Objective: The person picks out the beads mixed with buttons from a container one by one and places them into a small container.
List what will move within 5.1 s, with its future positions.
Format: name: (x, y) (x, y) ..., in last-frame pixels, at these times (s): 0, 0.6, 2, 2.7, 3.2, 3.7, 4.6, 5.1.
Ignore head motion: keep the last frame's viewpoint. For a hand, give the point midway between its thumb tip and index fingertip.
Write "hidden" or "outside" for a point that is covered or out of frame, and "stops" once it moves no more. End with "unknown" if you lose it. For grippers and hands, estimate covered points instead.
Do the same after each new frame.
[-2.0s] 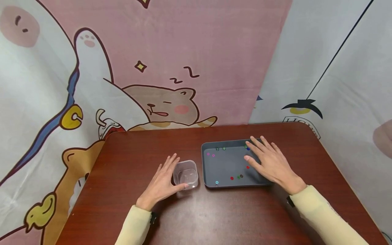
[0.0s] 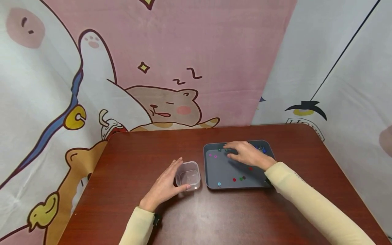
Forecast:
green glass bead: (227, 150) (227, 150) (227, 150) (227, 147) (218, 157) (209, 166) (195, 176) (195, 177)
right hand: (230, 153) (230, 152) (231, 152) (231, 149) (223, 159) (213, 169) (199, 179) (198, 178)

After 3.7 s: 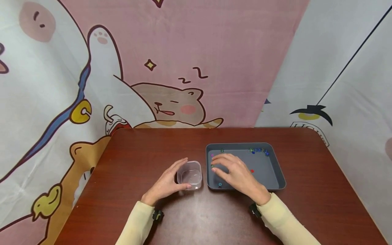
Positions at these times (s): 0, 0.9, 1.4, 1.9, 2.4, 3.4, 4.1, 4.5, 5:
green glass bead: (212, 166) (198, 176) (198, 176) (193, 172) stops
right hand: (216, 169) (201, 178) (200, 177) (212, 168) (228, 156) stops

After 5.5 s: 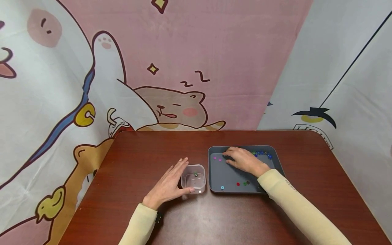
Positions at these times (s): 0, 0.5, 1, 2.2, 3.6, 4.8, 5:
green glass bead: (225, 157) (226, 158) (226, 153) (220, 158) (202, 175) (190, 176) (190, 176)
right hand: (229, 159) (230, 160) (230, 155) (224, 160) (205, 178) (230, 164) (242, 159)

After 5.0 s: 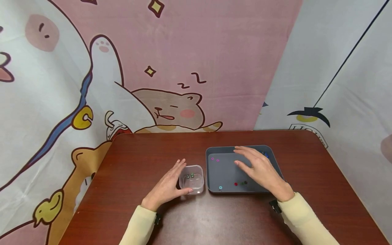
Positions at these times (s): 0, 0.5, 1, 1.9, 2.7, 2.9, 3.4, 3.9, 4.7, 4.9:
right hand: (239, 158) (257, 156) (256, 155) (254, 156) stops

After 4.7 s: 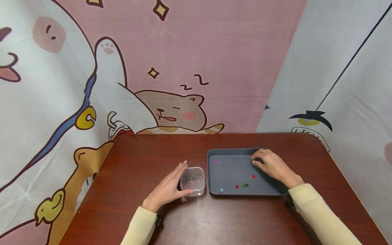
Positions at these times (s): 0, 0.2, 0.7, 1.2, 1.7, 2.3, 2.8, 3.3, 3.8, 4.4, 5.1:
green glass bead: (252, 161) (252, 159) (249, 162) (240, 165) (228, 170) (213, 176) (202, 179) (200, 180) (197, 177) stops
right hand: (257, 161) (257, 161) (254, 164) (244, 168) (232, 173) (217, 179) (206, 182) (203, 183) (210, 178) (245, 164) (258, 157)

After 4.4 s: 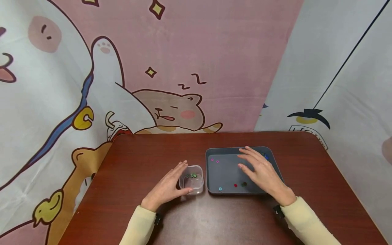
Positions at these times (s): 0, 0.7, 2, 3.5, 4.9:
right hand: (243, 163) (257, 156) (256, 156) (257, 163) (255, 165)

